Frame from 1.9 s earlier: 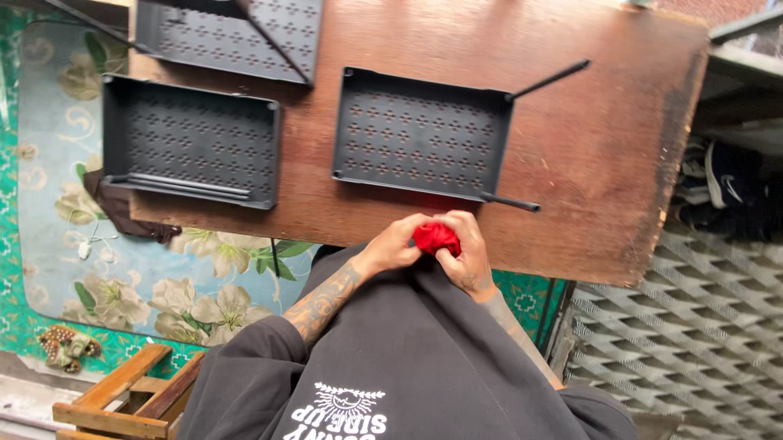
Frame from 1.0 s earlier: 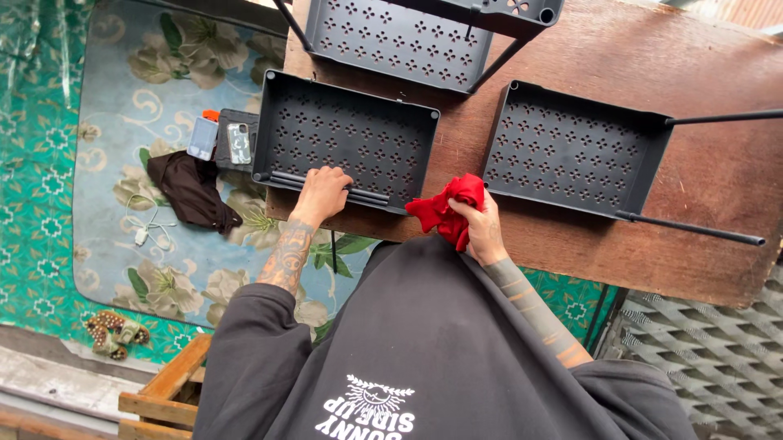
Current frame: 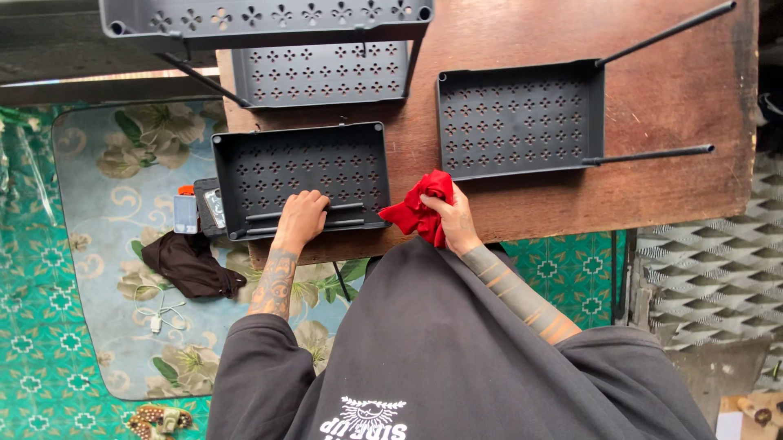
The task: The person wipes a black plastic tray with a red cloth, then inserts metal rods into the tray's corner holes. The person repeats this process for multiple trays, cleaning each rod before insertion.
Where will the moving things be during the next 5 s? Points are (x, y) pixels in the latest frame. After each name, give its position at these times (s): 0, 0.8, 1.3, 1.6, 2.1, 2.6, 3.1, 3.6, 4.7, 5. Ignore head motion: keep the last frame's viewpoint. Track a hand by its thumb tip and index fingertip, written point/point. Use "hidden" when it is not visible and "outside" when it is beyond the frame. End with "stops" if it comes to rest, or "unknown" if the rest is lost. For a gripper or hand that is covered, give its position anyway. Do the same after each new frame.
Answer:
red cloth: (421, 208) (494, 185) (644, 181) (709, 166) (682, 164) (684, 181) (678, 175) (625, 204) (576, 158) (582, 142)
black metal rod: (305, 213) (507, 197) (670, 213) (720, 216) (721, 201) (722, 208) (692, 224) (663, 230) (610, 177) (609, 170)
left hand: (325, 212)/(326, 204) (482, 203)/(498, 183) (584, 208)/(582, 215) (603, 212)/(603, 209) (618, 204)/(622, 202) (606, 207)/(604, 219) (592, 215)/(589, 231) (579, 218)/(580, 223) (534, 177)/(540, 198) (534, 182)/(536, 190)
right hand: (425, 196)/(425, 185) (495, 178)/(494, 167) (688, 168)/(666, 149) (762, 144)/(721, 140) (757, 136)/(721, 115) (745, 143)/(702, 142) (721, 151)/(676, 152) (672, 166)/(660, 147) (622, 113)/(616, 90) (641, 93)/(627, 78)

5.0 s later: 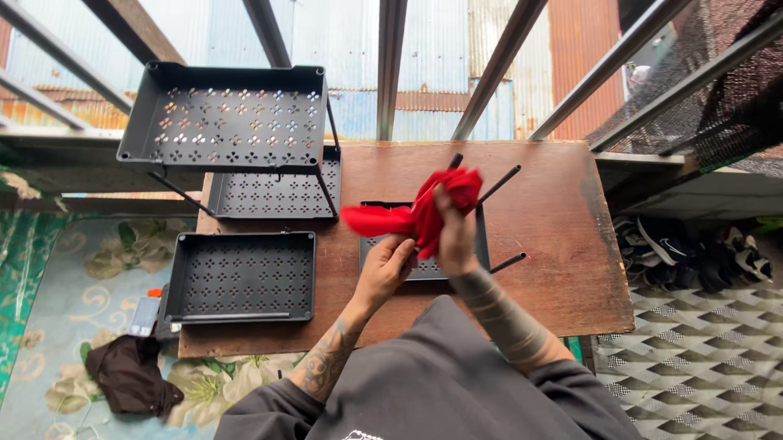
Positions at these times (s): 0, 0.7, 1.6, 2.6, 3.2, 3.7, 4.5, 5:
red cloth: (425, 213) (424, 212) (438, 207) (424, 235) (435, 214) (437, 224) (442, 281) (457, 297)
black metal rod: (422, 220) (416, 235) (418, 232) (417, 242) (422, 232) (440, 219) (440, 264) (442, 257)
left hand: (410, 244)/(415, 252) (401, 242)/(410, 261) (408, 251)/(410, 251) (406, 255)/(418, 270) (412, 254)/(415, 261) (423, 243)/(430, 256) (419, 198)/(427, 192) (422, 201)/(429, 192)
right hand: (447, 184)/(444, 179) (447, 191)/(439, 189) (446, 193)/(443, 194) (439, 197)/(436, 200) (457, 189)/(447, 197) (448, 206)/(440, 209) (434, 264)/(432, 240) (440, 282)/(439, 276)

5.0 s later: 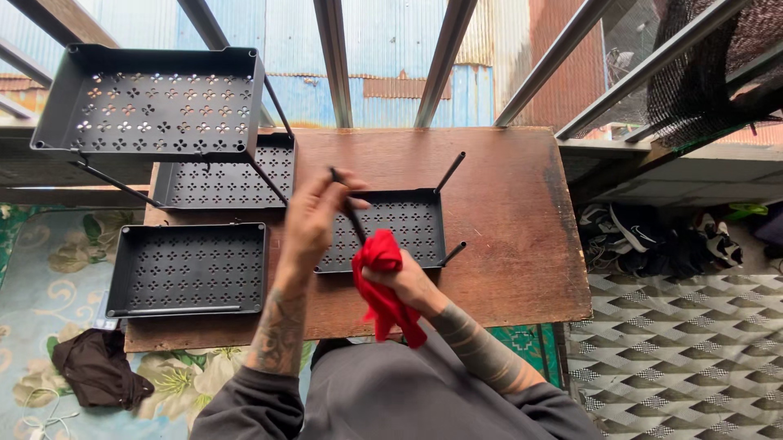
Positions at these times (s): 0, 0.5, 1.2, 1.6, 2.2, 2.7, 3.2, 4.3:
red cloth: (384, 284) (364, 287) (333, 253) (342, 257) (333, 273) (339, 255) (339, 247) (366, 203)
black metal rod: (365, 243) (321, 222) (328, 232) (333, 240) (293, 198) (321, 206) (332, 228) (371, 194)
left hand: (338, 185)/(348, 176) (292, 168)/(304, 159) (309, 171)/(320, 169) (320, 180)/(333, 175) (263, 144)/(282, 139) (296, 151)/(303, 149) (315, 168)/(331, 168) (334, 215)/(335, 209)
right hand: (366, 268)/(367, 263) (343, 274)/(342, 265) (320, 238)/(324, 236) (331, 238)/(332, 225) (312, 251)/(314, 244) (318, 240)/(319, 231) (318, 225)/(319, 218) (384, 173)/(385, 169)

